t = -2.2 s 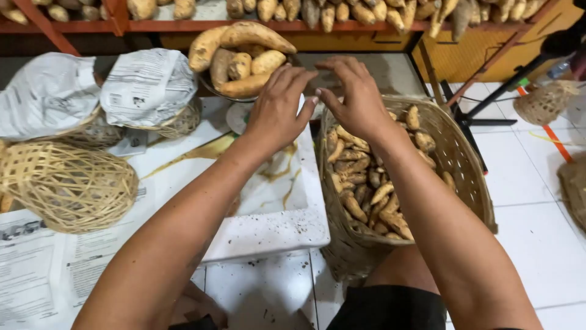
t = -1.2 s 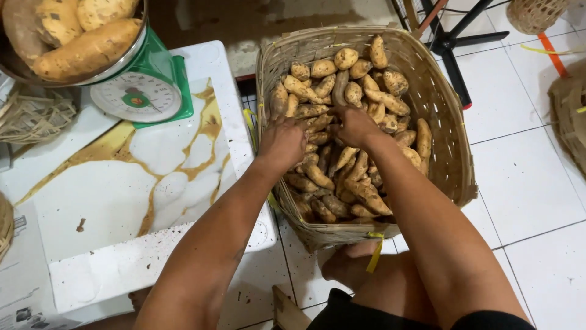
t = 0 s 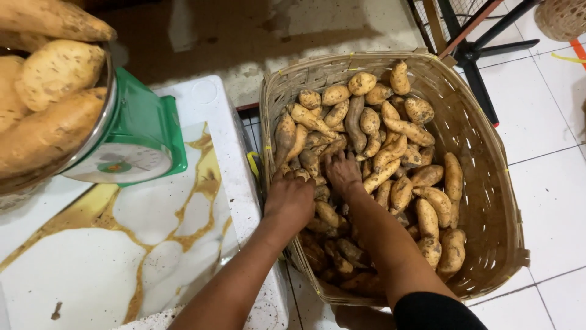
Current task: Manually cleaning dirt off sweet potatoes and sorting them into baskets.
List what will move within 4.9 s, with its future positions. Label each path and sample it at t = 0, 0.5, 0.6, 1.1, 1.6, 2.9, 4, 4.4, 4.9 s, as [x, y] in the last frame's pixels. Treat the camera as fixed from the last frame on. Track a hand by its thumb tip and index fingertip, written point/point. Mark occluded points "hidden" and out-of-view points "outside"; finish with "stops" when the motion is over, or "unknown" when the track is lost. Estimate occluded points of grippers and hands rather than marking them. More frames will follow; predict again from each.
long slender brown sweet potato: hidden hidden hidden hidden hidden [319, 162] [362, 186] [339, 222] [320, 230]
left hand: [309, 201]/[306, 192] [308, 200]/[306, 192] [307, 200]/[307, 194] [305, 203]/[306, 199] [306, 203]/[305, 200] [309, 152]/[306, 154] [361, 220]/[355, 192] [342, 252]/[334, 240] [326, 251]/[316, 240]
right hand: [335, 172]/[332, 159] [333, 174]/[327, 164] [334, 178]/[330, 173] [332, 193]/[337, 186] [332, 188]/[331, 183] [326, 183]/[329, 160] [369, 169]/[378, 157] [355, 179]/[340, 193] [331, 207]/[315, 195]

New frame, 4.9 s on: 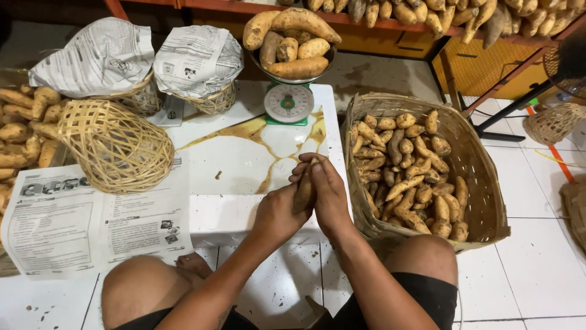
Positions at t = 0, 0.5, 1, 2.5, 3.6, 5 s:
long slender brown sweet potato: [305, 190] [312, 193] [318, 202] [313, 196] [316, 202] [314, 204]
left hand: [311, 212]/[301, 202] [320, 215]/[304, 193] [323, 214]/[309, 191] [317, 206]/[314, 205] [320, 214]/[307, 196] [321, 210]/[314, 223]
right hand: [317, 165]/[301, 155] [331, 171]/[309, 164] [337, 172]/[333, 180] [331, 183]/[310, 168] [336, 185]/[327, 185] [335, 194]/[328, 184]

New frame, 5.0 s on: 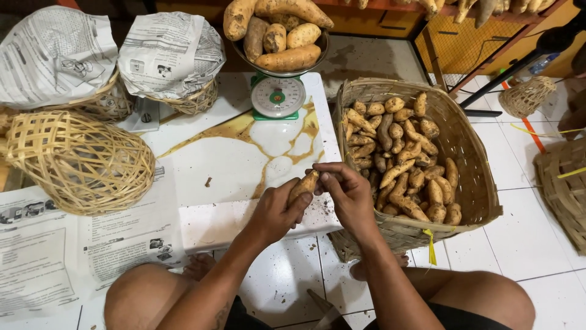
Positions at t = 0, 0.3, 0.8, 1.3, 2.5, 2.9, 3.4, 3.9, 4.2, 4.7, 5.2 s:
long slender brown sweet potato: [303, 188] [300, 189] [302, 188] [303, 194] [296, 202] [302, 190] [293, 202] [291, 201] [293, 189] [290, 175] [289, 173]
left hand: [310, 193]/[304, 206] [308, 193]/[303, 205] [309, 193]/[303, 197] [321, 208]/[302, 197] [301, 178]/[304, 186] [307, 181]/[307, 193] [293, 173]/[304, 183] [295, 173]/[303, 180] [296, 174]/[300, 177] [288, 173]/[293, 175] [295, 173]/[291, 163]
right hand: [324, 177]/[317, 167] [322, 175]/[320, 172] [324, 175]/[321, 171] [325, 173]/[315, 173] [319, 166]/[303, 160] [323, 159]/[314, 164] [318, 161]/[303, 152] [316, 165]/[311, 157] [319, 166]/[317, 159] [317, 168]/[313, 166] [316, 165]/[315, 156]

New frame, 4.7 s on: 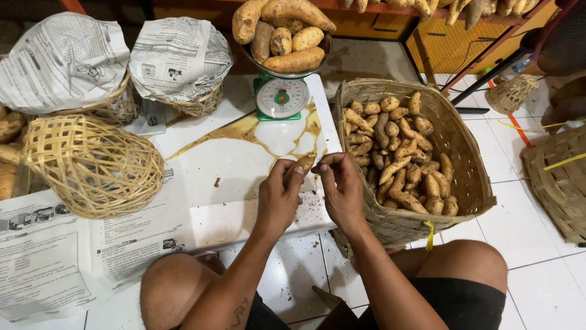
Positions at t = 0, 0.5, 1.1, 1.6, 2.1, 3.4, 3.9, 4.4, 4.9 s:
long slender brown sweet potato: [299, 171] [298, 169] [292, 168] [294, 168] [293, 167] [307, 182] [313, 174] [314, 178] [315, 180]
left hand: [297, 170]/[301, 172] [305, 170]/[300, 160] [309, 174]/[299, 157] [312, 175]/[300, 160] [312, 174]/[299, 162] [311, 172]/[309, 167] [319, 178]/[315, 174] [324, 185]/[311, 177] [319, 181]/[315, 177]
right hand: [324, 165]/[320, 163] [324, 161]/[323, 154] [328, 164]/[329, 163] [336, 164]/[329, 162] [327, 165]/[328, 164] [323, 155]/[310, 152] [338, 147]/[323, 148] [332, 153]/[320, 148] [333, 152]/[326, 156]

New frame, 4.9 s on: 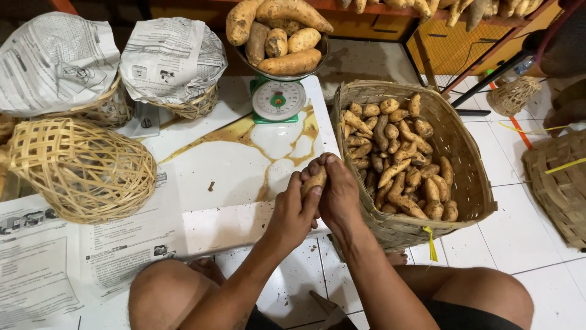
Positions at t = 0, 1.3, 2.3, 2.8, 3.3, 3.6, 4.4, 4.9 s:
long slender brown sweet potato: [312, 186] [314, 183] [312, 184] [294, 181] [291, 179] [296, 183] [299, 188] [302, 194]
left hand: [316, 187]/[312, 183] [315, 191]/[311, 182] [316, 188]/[318, 176] [282, 177]/[295, 174] [286, 167]/[293, 157] [297, 169]/[296, 158] [295, 174]/[304, 183] [298, 172]/[304, 172]
right hand: [331, 158]/[323, 162] [337, 153]/[314, 167] [326, 158]/[313, 159] [297, 195]/[305, 163] [291, 200]/[298, 166] [303, 196]/[301, 172] [314, 198]/[304, 185] [321, 191]/[306, 176]

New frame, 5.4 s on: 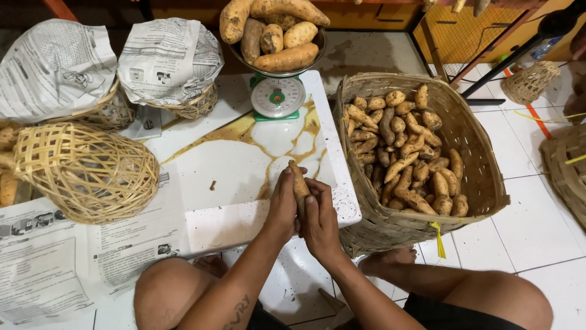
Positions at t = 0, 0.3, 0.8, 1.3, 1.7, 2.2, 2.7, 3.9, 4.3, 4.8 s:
long slender brown sweet potato: [300, 188] [291, 194] [295, 190] [299, 178] [296, 171] [290, 176] [308, 205] [302, 199] [304, 197] [305, 182]
left hand: [287, 167]/[305, 172] [275, 161]/[299, 185] [285, 166]/[310, 166] [298, 170]/[297, 151] [297, 166]/[303, 156] [278, 173]/[287, 169] [297, 178]/[307, 171] [288, 171]/[305, 171] [306, 178]/[308, 172] [294, 180]/[302, 178]
right hand: [314, 195]/[304, 179] [291, 215]/[295, 196] [300, 206]/[299, 190] [304, 197]/[304, 183] [303, 189]/[303, 172] [295, 203]/[294, 166] [326, 143]/[306, 175] [312, 167]/[303, 166] [316, 162]/[299, 169] [305, 179]/[308, 160]

